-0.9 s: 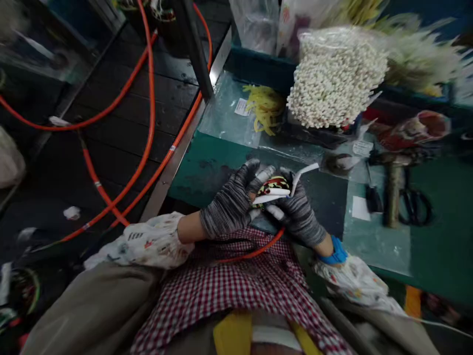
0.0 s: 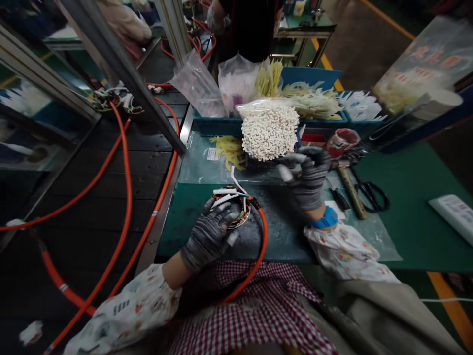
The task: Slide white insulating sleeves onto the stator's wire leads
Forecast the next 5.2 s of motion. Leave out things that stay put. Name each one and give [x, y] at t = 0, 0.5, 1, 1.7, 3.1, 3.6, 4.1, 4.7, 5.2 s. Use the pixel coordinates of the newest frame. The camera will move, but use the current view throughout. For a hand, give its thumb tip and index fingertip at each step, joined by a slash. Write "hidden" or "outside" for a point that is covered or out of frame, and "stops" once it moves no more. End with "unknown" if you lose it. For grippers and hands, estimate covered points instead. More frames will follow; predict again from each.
thin white sleeve: hidden [274, 198] [246, 236] [232, 210] hidden hidden hidden [251, 188] [253, 189]
left hand: [235, 228]/[241, 214] [241, 231]/[239, 216] [241, 228]/[235, 219] [241, 228]/[237, 219] [242, 225]/[240, 217] [241, 226]/[237, 220] [227, 231]/[228, 217] [239, 227]/[233, 222] [239, 230]/[234, 223]
right hand: [276, 167]/[281, 159] [302, 185]/[308, 185] [270, 254]/[263, 260] [245, 235]/[242, 228] [239, 213]/[236, 212] [237, 232]/[235, 237] [235, 203]/[231, 185] [249, 151]/[245, 143] [289, 192]/[306, 191]

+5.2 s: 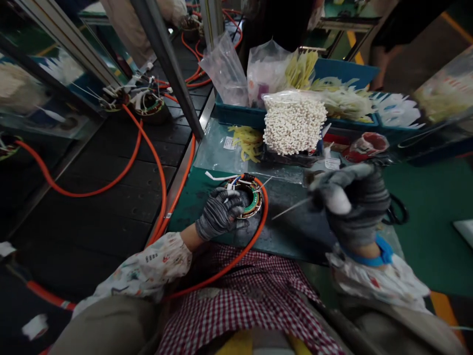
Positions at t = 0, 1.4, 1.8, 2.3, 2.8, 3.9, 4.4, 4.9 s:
wound stator with orange cable: [245, 197] [244, 197] [245, 195] [240, 197] [242, 196] [253, 217] [264, 218] [275, 209]
thin white sleeve: [291, 208] hidden hidden hidden hidden [260, 259] [266, 249] [281, 240]
small white glue bottle: [323, 176] [323, 176] [323, 176] [323, 176] [320, 174] [264, 239] [281, 230] [296, 218]
left hand: [247, 218]/[243, 211] [246, 219]/[246, 209] [248, 219]/[245, 210] [243, 215]/[244, 213] [235, 191]/[234, 185] [247, 225]/[252, 208] [268, 212]/[272, 200] [291, 194]/[284, 189]
right hand: [310, 184]/[328, 186] [246, 210]/[242, 206] [248, 219]/[242, 217] [236, 196]/[234, 200] [319, 177]/[326, 176] [255, 242]/[258, 235] [273, 232]/[275, 233] [289, 218]/[294, 221]

